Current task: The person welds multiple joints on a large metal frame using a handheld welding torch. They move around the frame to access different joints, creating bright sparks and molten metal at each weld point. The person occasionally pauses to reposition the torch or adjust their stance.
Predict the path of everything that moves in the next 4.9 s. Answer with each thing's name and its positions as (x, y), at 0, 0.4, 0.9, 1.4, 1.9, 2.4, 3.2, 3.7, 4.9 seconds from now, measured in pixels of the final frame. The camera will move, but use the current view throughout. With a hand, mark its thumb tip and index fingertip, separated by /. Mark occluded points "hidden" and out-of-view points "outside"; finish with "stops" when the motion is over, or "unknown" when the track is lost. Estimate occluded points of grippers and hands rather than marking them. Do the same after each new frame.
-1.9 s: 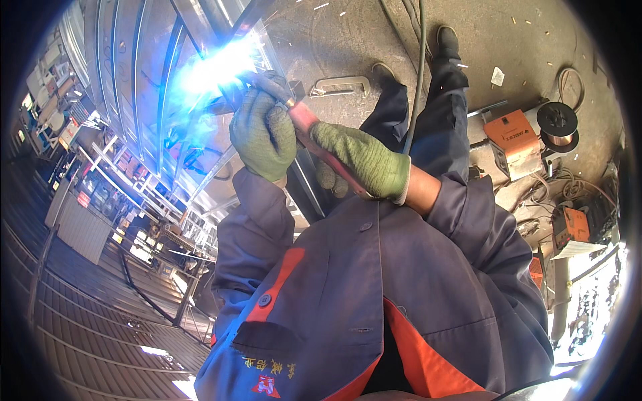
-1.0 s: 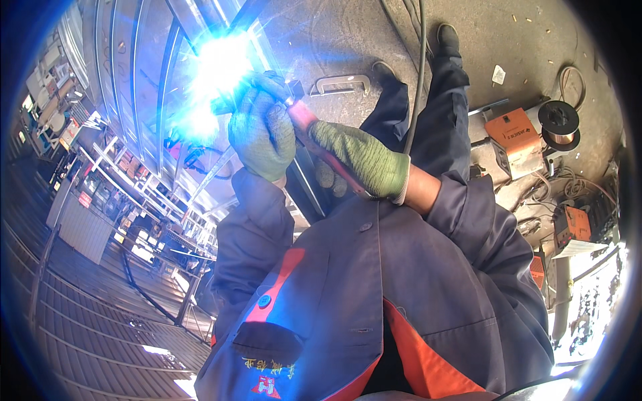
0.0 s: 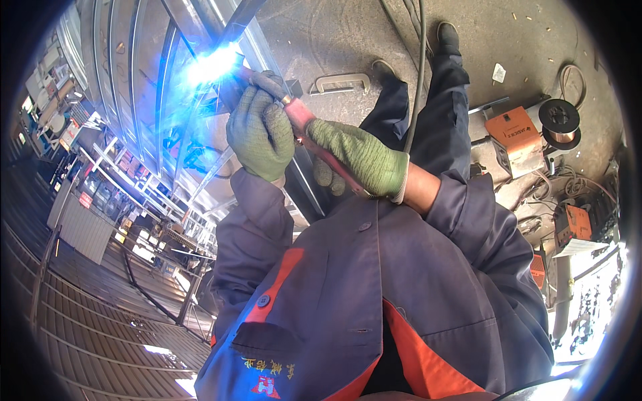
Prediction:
red-handled welding torch: (297, 112) (300, 113) (298, 112) (302, 114) (298, 113) (299, 112) (356, 137) (343, 187) (361, 273)
left hand: (277, 103)/(276, 86) (282, 103)/(279, 84) (277, 102)/(276, 85) (284, 105)/(280, 87) (280, 102)/(279, 89) (282, 102)/(278, 89) (301, 103)/(292, 90) (372, 211)/(359, 197) (374, 282)/(371, 273)
right hand: (310, 114)/(302, 156) (313, 122)/(302, 149) (313, 113)/(305, 153) (312, 124)/(304, 150) (312, 122)/(302, 149) (313, 119)/(304, 151) (357, 188)/(355, 128) (372, 221)/(318, 165) (366, 284)/(367, 265)

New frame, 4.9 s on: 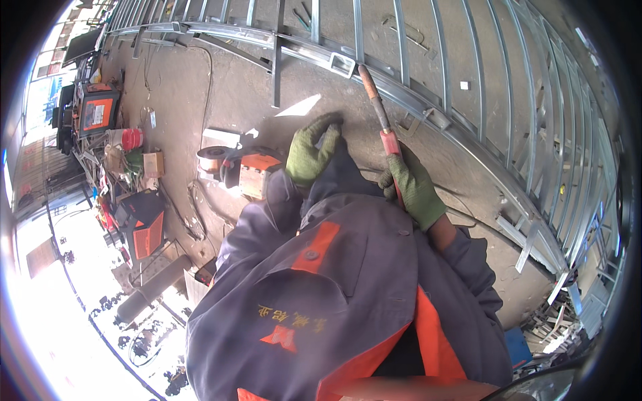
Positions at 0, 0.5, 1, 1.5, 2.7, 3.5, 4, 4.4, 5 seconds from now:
red-handled welding torch: (390, 142) (302, 86) (298, 85) stops
left hand: (337, 131)/(341, 122) (294, 67)/(298, 61) (291, 59)/(296, 58) (295, 70)/(296, 59) (286, 61)/(290, 64) stops
right hand: (388, 154)/(383, 144) (301, 101)/(299, 105) (298, 119)/(294, 94) (297, 118)/(292, 93) (294, 86)/(286, 88) (296, 86)/(283, 95) (295, 88)/(284, 92) (296, 88)/(284, 98) (295, 90)/(283, 97)

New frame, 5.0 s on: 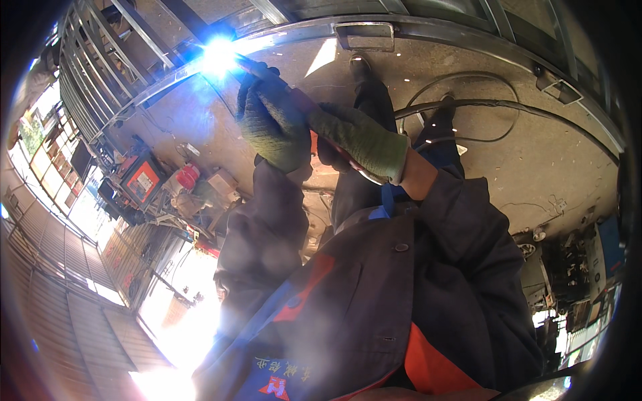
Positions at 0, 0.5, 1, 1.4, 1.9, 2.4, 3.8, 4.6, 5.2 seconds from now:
red-handled welding torch: (302, 102) (303, 102) (303, 100) (303, 100) (303, 99) (304, 99) (304, 106) (302, 164) (170, 150)
left hand: (268, 87)/(276, 74) (270, 87)/(278, 75) (268, 83)/(281, 72) (271, 82)/(281, 73) (271, 84)/(280, 75) (274, 78)/(283, 74) (281, 89)/(292, 85) (283, 119)/(290, 116) (147, 117)/(147, 103)
right hand: (315, 122)/(304, 133) (315, 115)/(304, 133) (312, 118)/(303, 129) (313, 124)/(303, 126) (311, 122)/(299, 118) (311, 108)/(304, 130) (316, 121)/(307, 125) (283, 201)/(295, 125) (170, 182)/(176, 127)

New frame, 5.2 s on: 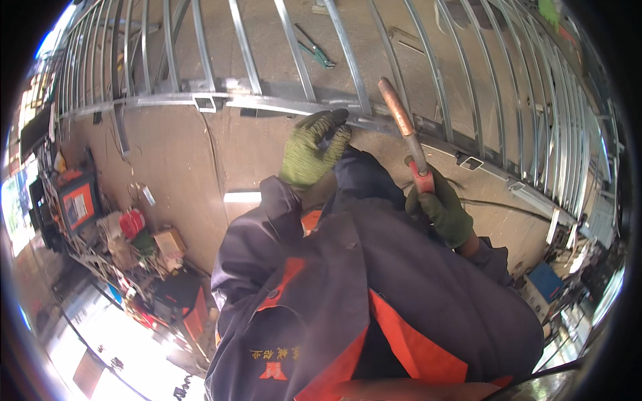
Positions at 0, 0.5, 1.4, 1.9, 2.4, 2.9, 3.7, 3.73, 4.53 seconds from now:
red-handled welding torch: (422, 178) (356, 145) (354, 160) (354, 156) stops
left hand: (347, 135)/(346, 122) (317, 120)/(332, 109) (364, 163)/(377, 151) (365, 161)/(373, 149) (364, 160)/(378, 148) (363, 161)/(377, 150) (367, 161)/(375, 145) (366, 161)/(377, 145) (361, 154)/(378, 144)
right hand: (417, 199)/(409, 165) (347, 161)/(373, 131) (355, 166)/(330, 144) (350, 158)/(335, 139) (353, 159)/(338, 135) (351, 160)/(332, 136) (347, 157)/(333, 139) (347, 157)/(335, 138) (352, 171)/(352, 148)

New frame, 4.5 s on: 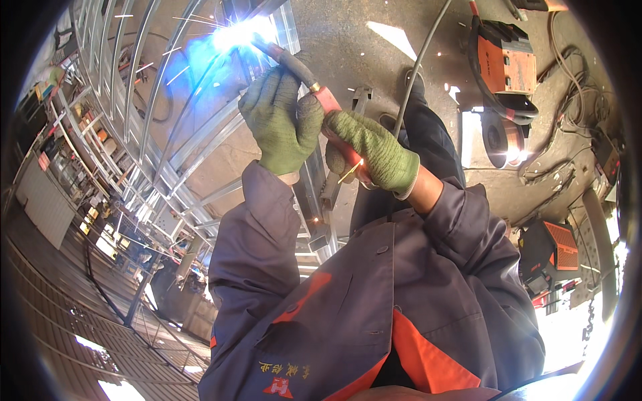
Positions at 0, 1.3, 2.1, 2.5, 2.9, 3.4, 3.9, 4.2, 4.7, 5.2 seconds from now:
right hand: (336, 134)/(317, 113) (337, 125)/(315, 122) (329, 134)/(314, 127) (336, 136)/(314, 123) (330, 134)/(314, 130) (333, 127)/(314, 131) (334, 115)/(315, 128) (336, 134)/(316, 122) (330, 131)/(317, 128) (331, 142)/(316, 126)

